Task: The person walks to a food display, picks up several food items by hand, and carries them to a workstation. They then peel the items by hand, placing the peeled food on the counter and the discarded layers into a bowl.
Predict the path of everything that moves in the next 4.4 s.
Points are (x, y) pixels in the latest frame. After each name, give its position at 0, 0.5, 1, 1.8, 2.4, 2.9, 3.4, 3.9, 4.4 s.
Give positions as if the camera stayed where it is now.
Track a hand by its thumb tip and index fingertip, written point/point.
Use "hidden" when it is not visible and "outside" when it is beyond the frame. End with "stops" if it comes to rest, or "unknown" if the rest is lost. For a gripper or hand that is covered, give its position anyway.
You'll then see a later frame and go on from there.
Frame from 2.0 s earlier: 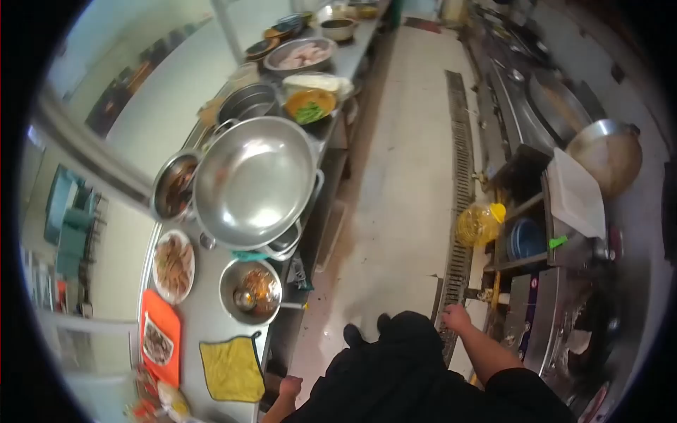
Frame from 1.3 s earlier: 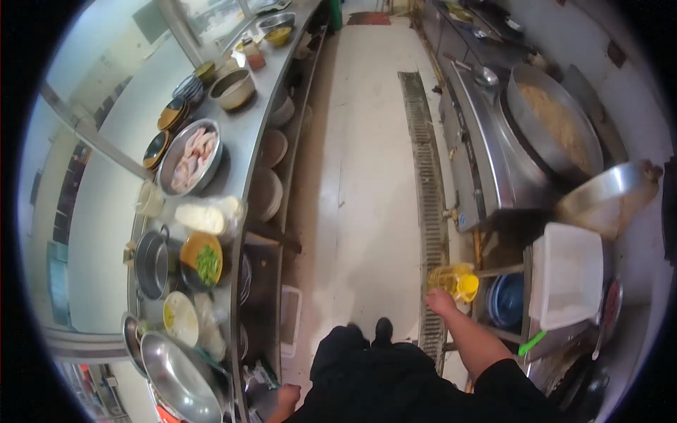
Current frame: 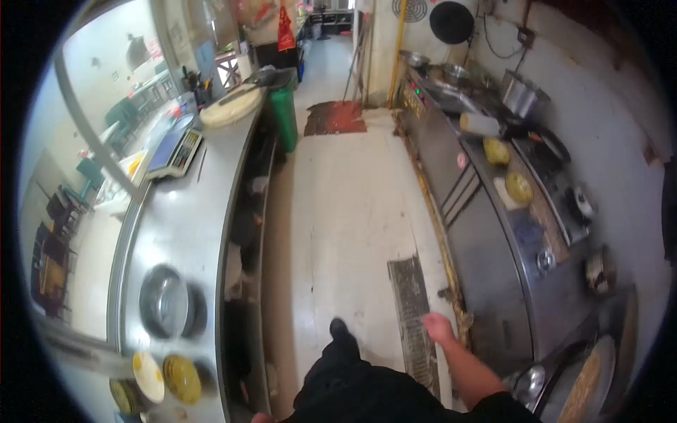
left hand: (266, 404)/(261, 402) (296, 180)/(293, 183) (282, 155)/(279, 158) (301, 61)/(298, 64) (304, 55)/(302, 56) (307, 49)/(304, 50) (318, 25)/(317, 26) (316, 20)/(315, 21) (312, 16)/(311, 17)
right hand: (421, 322)/(423, 320) (432, 254)/(437, 258) (371, 107)/(375, 110) (336, 55)/(337, 56) (354, 66)/(356, 68) (341, 36)/(342, 38) (350, 38)/(351, 39) (335, 26)/(336, 27) (335, 25)/(336, 26)

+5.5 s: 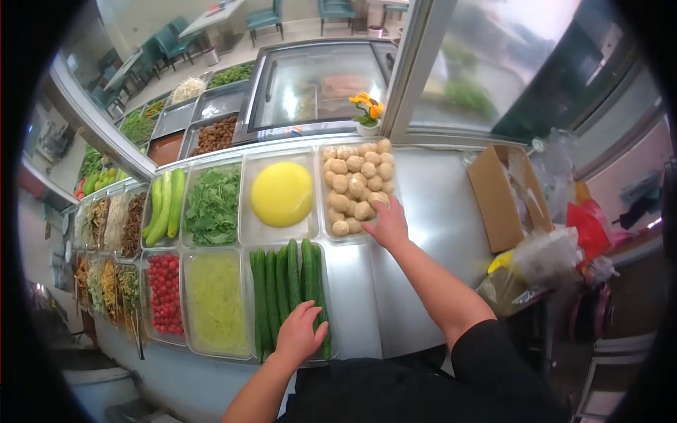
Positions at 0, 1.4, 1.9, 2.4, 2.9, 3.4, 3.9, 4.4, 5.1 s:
bunch of beige coated eggs: hidden (377, 228) (364, 243) (345, 261) (353, 272) (358, 283) (365, 264) (377, 260) (376, 273)
left hand: (326, 326)/(318, 309) (370, 219)/(382, 219) (356, 230)/(366, 224) (328, 246)/(346, 240) (342, 258)/(354, 251) (348, 269)/(361, 261) (340, 245)/(367, 244) (366, 239)/(389, 240) (371, 252)/(392, 256)
right hand: (366, 225)/(374, 203) (382, 254)/(384, 225) (394, 229)/(394, 216) (350, 232)/(337, 222) (347, 231)/(344, 217) (349, 234)/(343, 220) (374, 253)/(365, 228) (383, 279)/(374, 256) (381, 281)/(374, 258)

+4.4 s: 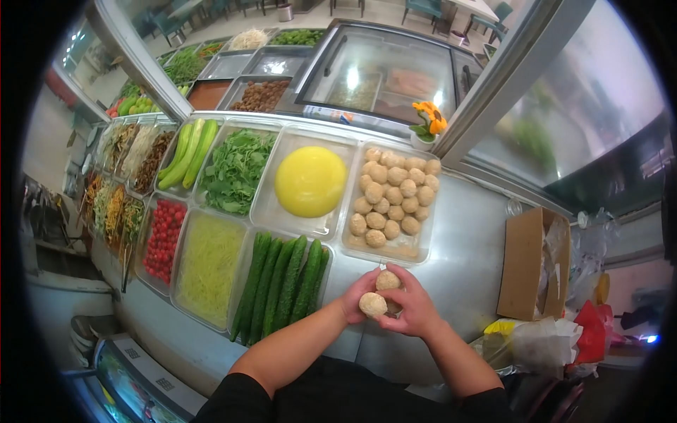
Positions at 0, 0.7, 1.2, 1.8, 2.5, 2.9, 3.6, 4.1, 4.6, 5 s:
bunch of beige coated eggs: (381, 295) (375, 307) (340, 343) (207, 399) (180, 397) (185, 407) stops
left hand: (378, 267)/(402, 276) (379, 282)/(398, 293) (337, 322)/(365, 323) (184, 384)/(202, 374) (163, 385)/(172, 374) (165, 399)/(172, 384) (167, 401)/(174, 386) unknown
right hand: (379, 318)/(379, 293) (376, 320)/(378, 294) (400, 295)/(404, 285) (370, 246)/(379, 233) (359, 246)/(375, 225) (352, 230)/(367, 215) (353, 231)/(364, 218) (352, 232)/(364, 218) (350, 237)/(364, 221) (351, 241)/(363, 221)

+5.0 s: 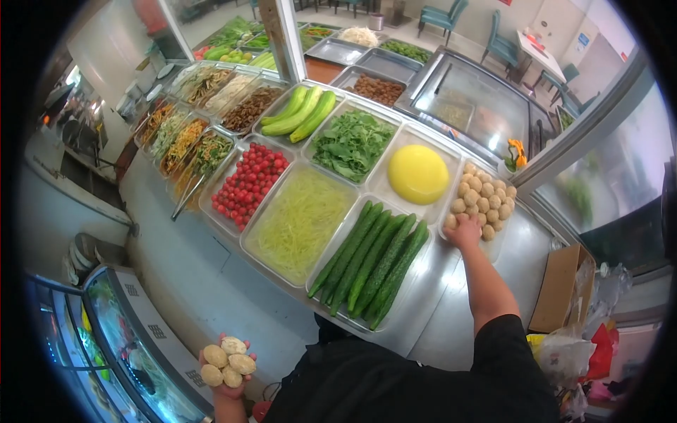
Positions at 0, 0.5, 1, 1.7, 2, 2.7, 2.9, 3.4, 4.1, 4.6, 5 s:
bunch of beige coated eggs: (226, 362) (226, 361) (229, 360) (236, 360) (235, 360) (233, 358) (230, 359) (183, 355) (102, 287) (77, 209) (76, 161)
bunch of beige coated eggs: hidden (464, 222) (466, 224) (464, 225) (465, 225) (490, 228) (479, 240) (259, 293) (117, 219) (91, 159) (101, 129)
left hand: (199, 350)/(220, 333) (199, 349)/(220, 331) (202, 349)/(223, 332) (208, 348)/(230, 332) (208, 348)/(230, 332) (205, 345)/(227, 330) (202, 348)/(220, 331) (166, 344)/(180, 329) (97, 288)/(101, 273) (74, 212)/(78, 202) (73, 162)/(78, 155)
right hand: (446, 231)/(457, 218) (446, 230)/(459, 215) (450, 230)/(463, 216) (447, 232)/(459, 217) (450, 234)/(460, 216) (495, 223)/(488, 217) (492, 239)/(475, 223) (267, 300)/(258, 280) (114, 214)/(119, 218) (90, 154)/(92, 160) (100, 126)/(103, 130)

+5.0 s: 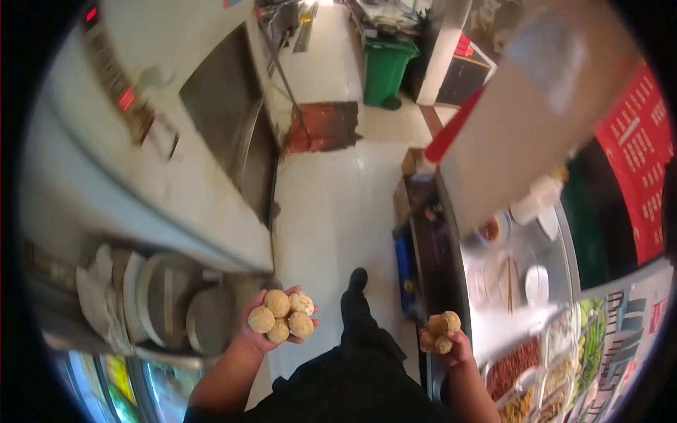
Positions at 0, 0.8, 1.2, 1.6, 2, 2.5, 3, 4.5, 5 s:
bunch of beige coated eggs: (281, 315) (314, 39) (312, 16) (307, 8) outside outside outside outside outside
bunch of beige coated eggs: (440, 332) (375, 53) (352, 18) (342, 7) (347, 3) outside outside outside outside
left hand: (260, 287)/(297, 287) (309, 35)/(322, 37) (307, 14)/(316, 15) (302, 6)/(310, 7) outside outside outside outside outside
right hand: (451, 334)/(435, 319) (380, 49)/(375, 53) (355, 15)/(349, 20) (345, 4)/(341, 8) (349, 1)/(347, 5) outside outside outside outside

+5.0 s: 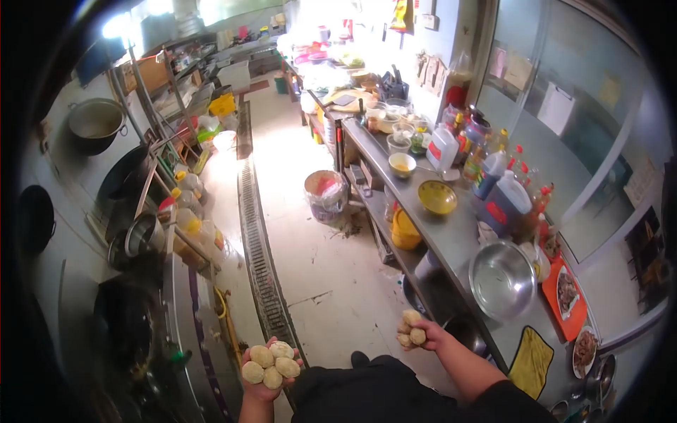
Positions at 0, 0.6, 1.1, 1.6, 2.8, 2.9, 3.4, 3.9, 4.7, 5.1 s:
bunch of beige coated eggs: (270, 365) (276, 200) (323, 198) (336, 200) (324, 213) (324, 213) (323, 215) (322, 218) (321, 219) hidden
bunch of beige coated eggs: (410, 329) (385, 269) (394, 295) (405, 305) (407, 301) (408, 302) stops
left hand: (247, 349)/(273, 339) (272, 180)/(293, 189) (326, 179)/(342, 192) (340, 182)/(357, 200) (324, 193)/(344, 205) (324, 193)/(343, 204) (325, 195)/(343, 207) stops
right hand: (413, 325)/(401, 324) (389, 265)/(381, 263) (401, 294)/(394, 287) (412, 305)/(405, 298) (413, 300)/(405, 293) (413, 301)/(405, 294) stops

